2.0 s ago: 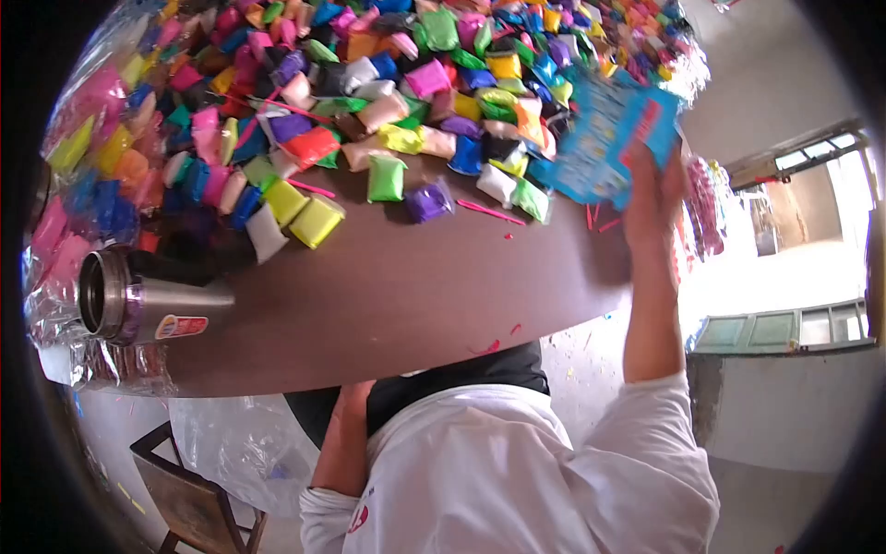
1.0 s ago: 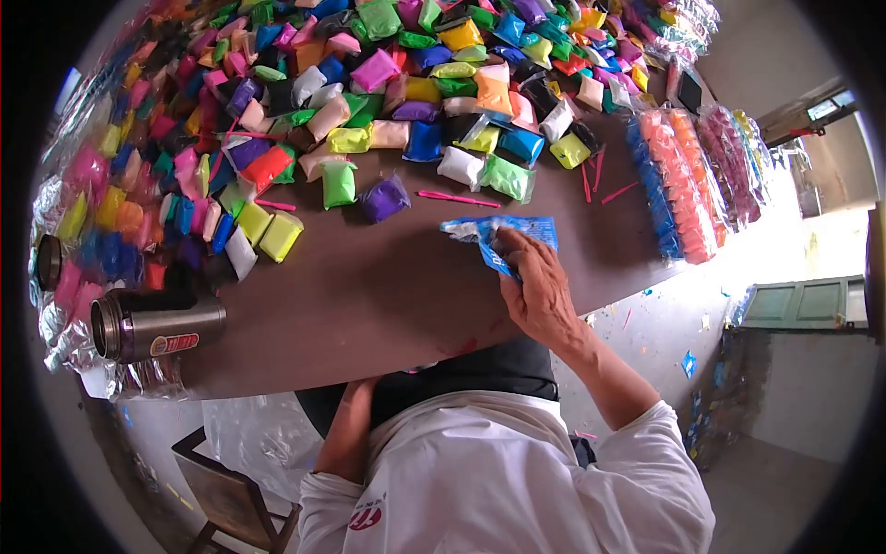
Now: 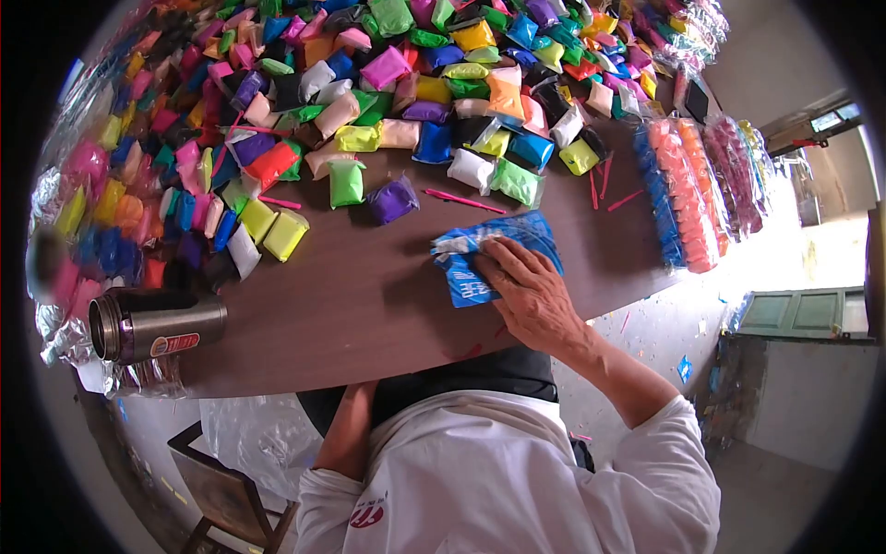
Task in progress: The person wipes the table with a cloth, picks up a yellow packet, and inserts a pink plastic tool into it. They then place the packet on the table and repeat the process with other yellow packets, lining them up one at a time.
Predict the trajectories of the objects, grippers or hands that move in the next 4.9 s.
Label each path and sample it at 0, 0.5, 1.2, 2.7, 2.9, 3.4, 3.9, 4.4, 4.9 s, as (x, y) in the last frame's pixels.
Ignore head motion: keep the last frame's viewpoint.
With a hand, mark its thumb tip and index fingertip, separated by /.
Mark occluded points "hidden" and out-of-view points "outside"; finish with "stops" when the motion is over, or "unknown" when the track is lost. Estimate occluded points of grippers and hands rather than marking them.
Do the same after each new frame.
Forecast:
blue plastic wrapper: (493, 253) (478, 240) (472, 243) (597, 240) (482, 274) (614, 300) (456, 333) (582, 305) (571, 305)
right hand: (500, 296)/(486, 257) (463, 285)/(461, 242) (459, 282)/(458, 249) (568, 258)/(583, 232) (444, 320)/(459, 273) (586, 323)/(593, 293) (435, 378)/(432, 361) (574, 322)/(586, 299) (598, 291)/(602, 281)

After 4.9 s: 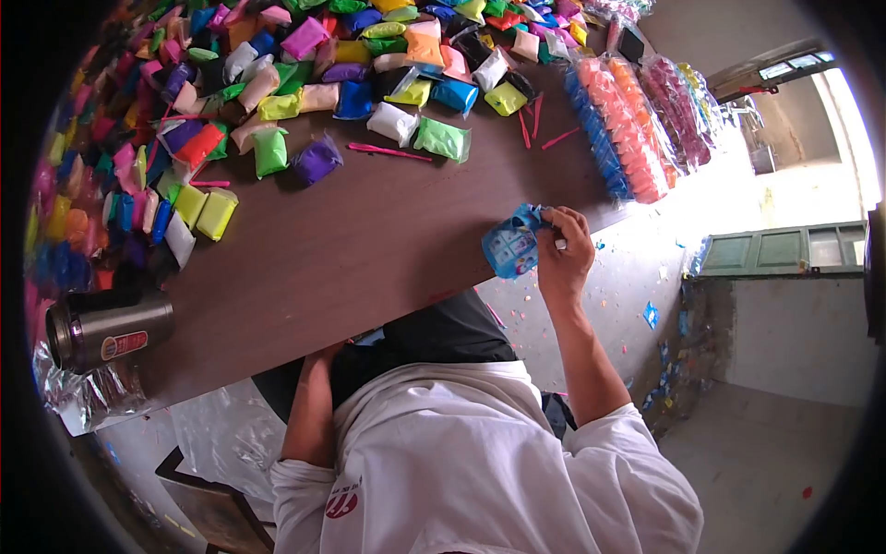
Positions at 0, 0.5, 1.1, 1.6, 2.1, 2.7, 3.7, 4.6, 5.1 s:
blue plastic wrapper: (514, 244) (509, 255) (514, 266) (464, 288) (396, 304) (362, 322) (300, 326) (395, 293) (638, 283)
right hand: (540, 226)/(543, 215) (526, 268)/(523, 241) (534, 271)/(525, 262) (489, 295)/(480, 285) (432, 320)/(417, 304) (390, 348)/(370, 325) (329, 342)/(308, 320) (422, 313)/(401, 294) (646, 290)/(646, 274)

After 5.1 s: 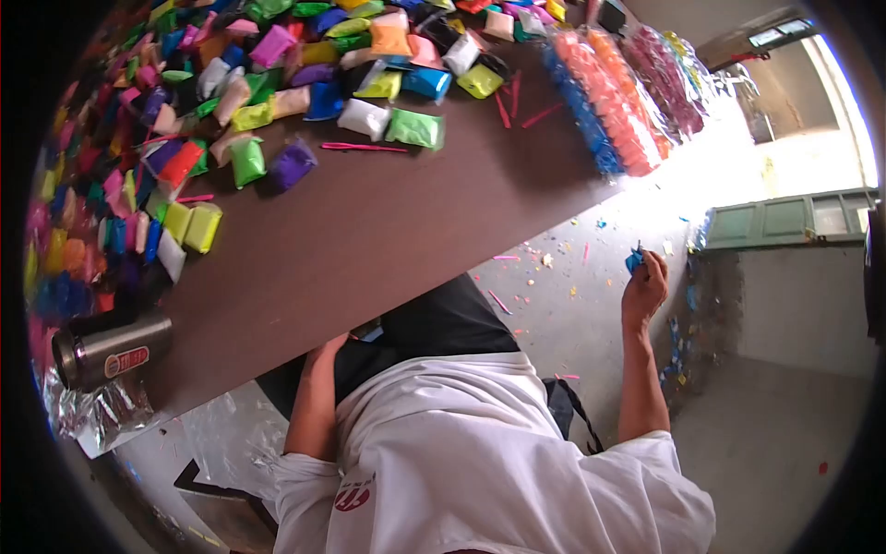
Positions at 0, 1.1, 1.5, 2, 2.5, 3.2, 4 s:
blue plastic wrapper: (635, 260) (394, 271) (364, 218) (386, 191) (499, 146) (544, 155) (536, 227)
right hand: (645, 267)/(644, 250) (429, 283)/(412, 265) (389, 225)/(372, 212) (414, 208)/(388, 185) (520, 157)/(505, 136) (550, 166)/(543, 147) (557, 246)/(550, 226)

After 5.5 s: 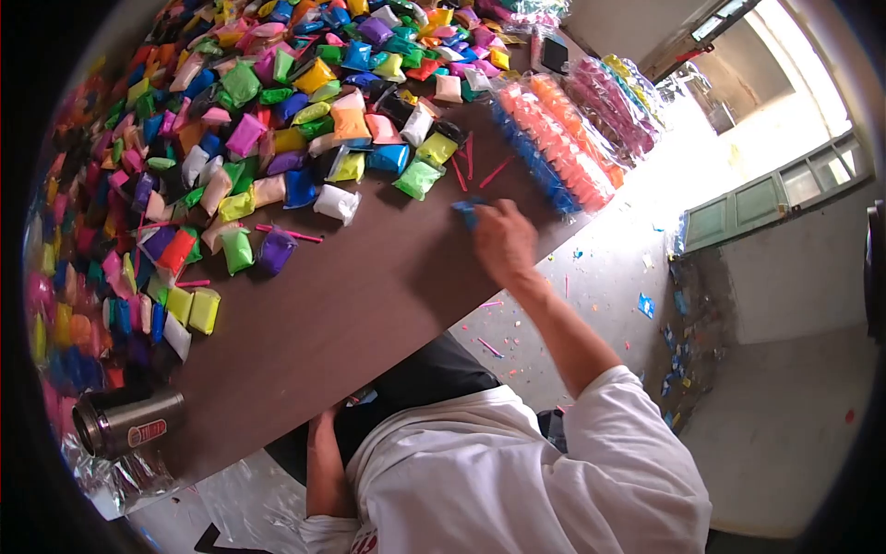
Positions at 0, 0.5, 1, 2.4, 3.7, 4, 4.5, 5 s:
yellow clay packet: (204, 310) (204, 310) (204, 310) (204, 310) (216, 322) (255, 338) (269, 332) (255, 328)
left hand: (340, 379)/(332, 371) (346, 370)/(335, 358) (341, 376)/(331, 363) (371, 410)/(367, 410) (322, 427)/(335, 433) (332, 417)/(335, 419) (331, 418)/(337, 413) (318, 433)/(320, 436)
right hand: (482, 228)/(481, 218) (630, 316)/(631, 314) (415, 188)/(426, 164) (414, 201)/(432, 184) (204, 347)/(201, 301) (244, 359)/(247, 325) (258, 347)/(256, 330) (254, 335)/(244, 314)

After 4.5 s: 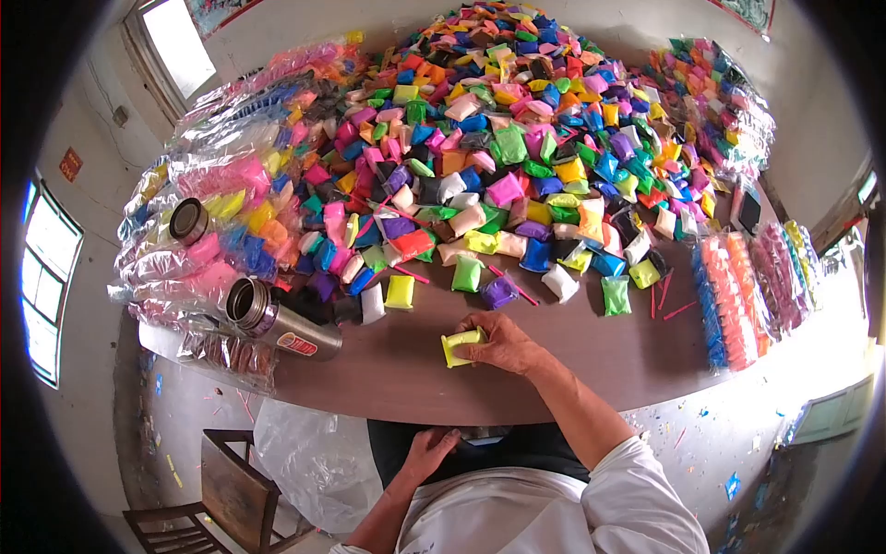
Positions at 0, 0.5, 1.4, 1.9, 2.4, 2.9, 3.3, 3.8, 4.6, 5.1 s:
yellow clay packet: (461, 346) (452, 337) (445, 354) (446, 351) (442, 355) (443, 353) (442, 348) (437, 325) (372, 341) hidden
left hand: (456, 434)/(459, 434) (452, 436)/(445, 440) (428, 349)/(420, 365) (437, 358)/(421, 374) (448, 363)/(422, 376) (444, 361)/(423, 374) (434, 355)/(420, 373) (441, 363)/(423, 377) (439, 373)/(433, 370) (441, 377)/(429, 363)
right hand: (455, 352)/(457, 339) (457, 342)/(453, 323) (452, 344)/(451, 331) (457, 333)/(457, 330) (457, 350)/(449, 336) (450, 350)/(445, 333) (448, 348)/(437, 331) (432, 321)/(433, 307) (375, 338)/(374, 319) (292, 360)/(304, 272)

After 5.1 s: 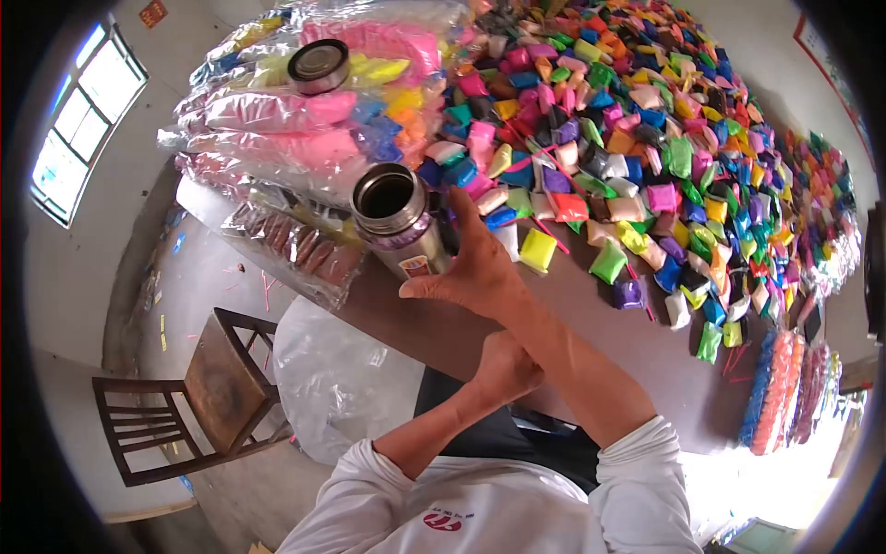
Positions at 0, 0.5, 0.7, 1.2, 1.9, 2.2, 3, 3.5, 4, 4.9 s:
steel thermos with purple band: (403, 224) (429, 266) (461, 331) (486, 521) (569, 509) (613, 504) (640, 531) (593, 510) (634, 516) (656, 537)
left hand: (557, 362)/(550, 343) (557, 362)/(551, 350) (553, 363)/(544, 353) (542, 377)/(531, 369) (553, 370)/(540, 366) (560, 365)/(545, 363) (565, 361)/(547, 361) (569, 355)/(550, 357) (564, 362)/(543, 367) (555, 369)/(532, 377)
right hand: (407, 291)/(460, 188) (414, 313)/(440, 229) (440, 380)/(465, 273) (499, 510)/(519, 480) (572, 491)/(625, 474) (610, 482)/(687, 478) (639, 498)/(719, 494) (588, 476)/(659, 433) (609, 498)/(702, 468) (653, 517)/(742, 510)

